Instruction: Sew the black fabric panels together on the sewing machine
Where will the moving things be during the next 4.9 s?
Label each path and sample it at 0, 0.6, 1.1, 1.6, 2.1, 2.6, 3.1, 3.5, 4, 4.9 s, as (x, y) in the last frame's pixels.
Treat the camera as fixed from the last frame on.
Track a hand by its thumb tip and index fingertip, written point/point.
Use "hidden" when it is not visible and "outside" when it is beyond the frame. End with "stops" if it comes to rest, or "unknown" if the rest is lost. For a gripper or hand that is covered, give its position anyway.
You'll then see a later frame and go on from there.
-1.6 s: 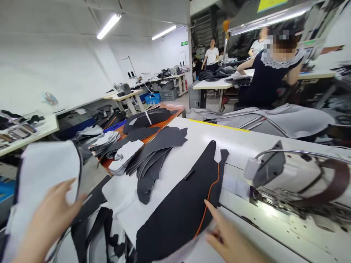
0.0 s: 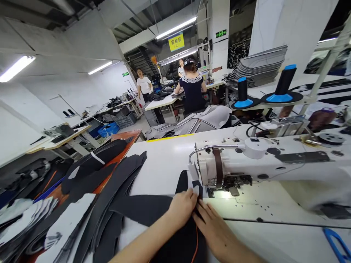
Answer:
large black panel with orange piping and grey backing: (180, 237) outside outside outside outside outside outside outside outside (191, 262)
curved black fabric piece: (151, 208) (156, 218) (165, 214) (168, 213) (171, 209) (175, 209) (174, 206) (172, 224) (177, 215) (194, 197)
left hand: (192, 208)/(194, 205) (203, 218)/(212, 210) (207, 213)/(215, 208) (212, 213)/(216, 213) (209, 216)/(212, 215) (212, 215)/(211, 211) (209, 217)/(213, 215) (212, 228)/(213, 218) (216, 223)/(213, 216) (214, 221)/(213, 205)
right hand: (207, 232)/(193, 222) (215, 249)/(201, 234) (216, 246)/(204, 232) (222, 243)/(207, 226) (221, 244)/(207, 226) (224, 248)/(212, 228) (227, 260)/(212, 257) outside (219, 259)/(211, 242) (221, 247)/(214, 234)

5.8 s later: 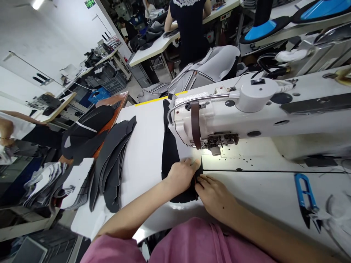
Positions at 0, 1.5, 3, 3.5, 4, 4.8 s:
large black panel with orange piping and grey backing: (177, 155) (169, 132) (145, 131) (121, 132) (150, 158) (151, 169)
curved black fabric piece: (184, 148) (175, 127) (145, 121) (117, 127) (151, 141) (158, 150)
small notched pale grey fabric piece: (77, 180) (77, 180) (78, 175) (81, 173) (82, 174) (73, 179)
left hand: (190, 173)/(198, 162) (193, 150)/(193, 152) (90, 184)/(82, 179) (85, 184)/(85, 178) (83, 189)/(86, 183) (73, 170)/(50, 172)
right hand: (204, 189)/(196, 186) (190, 190)/(185, 166) (146, 137)/(146, 120) (133, 134)/(134, 132) (178, 171)/(159, 176) (182, 178)/(170, 180)

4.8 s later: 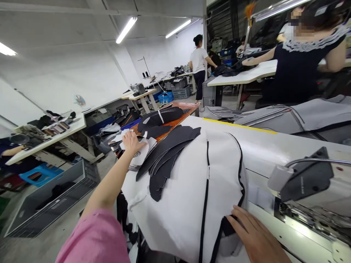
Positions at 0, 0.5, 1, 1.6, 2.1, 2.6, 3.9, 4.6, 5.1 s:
large black panel with orange piping and grey backing: (208, 188) (213, 197) (210, 196) (237, 186) (254, 191) (258, 194) (258, 196) (259, 196) (263, 191)
curved black fabric piece: (225, 175) (231, 186) (228, 182) (245, 162) (266, 152) (267, 148) hidden hidden hidden
small notched pale grey fabric piece: (140, 148) (152, 134) (169, 160) (184, 166) stops
small black fabric piece with grey backing: hidden hidden (144, 126) (243, 196) (249, 197) (249, 194) (263, 217) (264, 217) (270, 217)
left hand: (146, 143)/(135, 135) (142, 124)/(143, 118) (149, 124)/(142, 128) (274, 209)/(262, 195) (271, 201)/(276, 204) (268, 197)/(272, 198) (276, 234)/(282, 230) (278, 231)/(286, 233) (278, 221)/(289, 229)
right hand: (252, 232)/(229, 219) (264, 239)/(239, 226) (257, 232)/(234, 220) (278, 248)/(267, 247) (294, 240)/(278, 236) (289, 242)/(273, 229) (277, 258)/(271, 238) (283, 257)/(273, 235) (282, 245)/(276, 225)

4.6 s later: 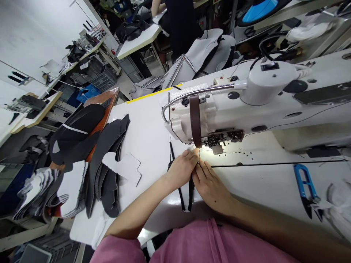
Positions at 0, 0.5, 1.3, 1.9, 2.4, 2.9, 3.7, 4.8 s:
large black panel with orange piping and grey backing: (179, 148) (179, 143) (175, 133) (173, 124) (170, 125) (155, 151) (157, 140) (178, 115)
curved black fabric piece: hidden hidden (174, 96) (174, 94) (171, 96) (148, 136) (151, 125) (179, 89)
small black fabric piece with grey backing: (185, 161) (187, 158) (186, 155) (182, 151) (182, 151) (190, 156) (187, 153) (184, 149)
left hand: (193, 163)/(199, 159) (190, 158)/(198, 156) (190, 154)/(198, 154) (184, 145)/(185, 146) (187, 150)/(189, 148) (196, 167)/(197, 159) (197, 163)/(197, 156) (187, 156)/(194, 153)
right hand: (199, 177)/(193, 167) (197, 169)/(193, 160) (195, 171)/(193, 158) (227, 151)/(228, 142) (197, 163)/(190, 164) (215, 164)/(205, 168) (205, 163)/(203, 167) (225, 152)/(222, 153)

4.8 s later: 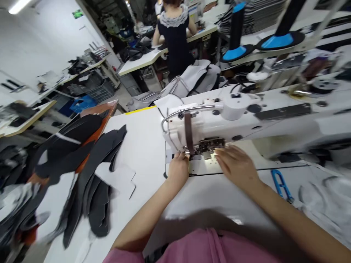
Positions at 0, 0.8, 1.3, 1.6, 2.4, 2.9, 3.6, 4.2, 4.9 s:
large black panel with orange piping and grey backing: (172, 128) hidden hidden outside hidden hidden hidden hidden hidden
curved black fabric piece: (173, 106) hidden hidden outside hidden hidden hidden hidden hidden
small notched pale grey fabric piece: (118, 178) (118, 178) (118, 178) (118, 178) (110, 162) (58, 187) stops
large black panel with orange piping and grey backing: hidden hidden hidden hidden (151, 207) (148, 206) (146, 216) (158, 222) (160, 222)
curved black fabric piece: hidden hidden hidden hidden (84, 168) (88, 169) (107, 178) (145, 171) (148, 167)

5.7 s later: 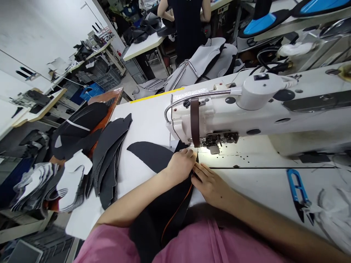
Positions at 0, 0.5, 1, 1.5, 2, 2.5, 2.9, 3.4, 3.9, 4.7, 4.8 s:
large black panel with orange piping and grey backing: (166, 208) (170, 204) (169, 203) (167, 200) (171, 187) (173, 157) (175, 150) (170, 139) (167, 133) (158, 131) (153, 131)
curved black fabric piece: (155, 156) (157, 160) (160, 160) (158, 163) (181, 146) (181, 145) (180, 139) (172, 123) (167, 118) (157, 119) (152, 121)
left hand: (190, 163)/(193, 159) (193, 162)/(195, 151) (197, 161)/(193, 159) (193, 164)/(193, 159) (188, 165)/(194, 156) (190, 167)/(195, 158) (188, 164)/(194, 157) (188, 155)/(194, 153) (189, 148)/(191, 149) unknown
right hand: (202, 183)/(193, 179) (201, 182)/(194, 175) (199, 180)/(191, 175) (196, 186)/(191, 179) (199, 186)/(193, 179) (202, 180)/(194, 178) (201, 179)/(196, 174) (193, 190)/(193, 173) (192, 188)/(184, 167) (180, 172)/(179, 154) (182, 171)/(179, 155)

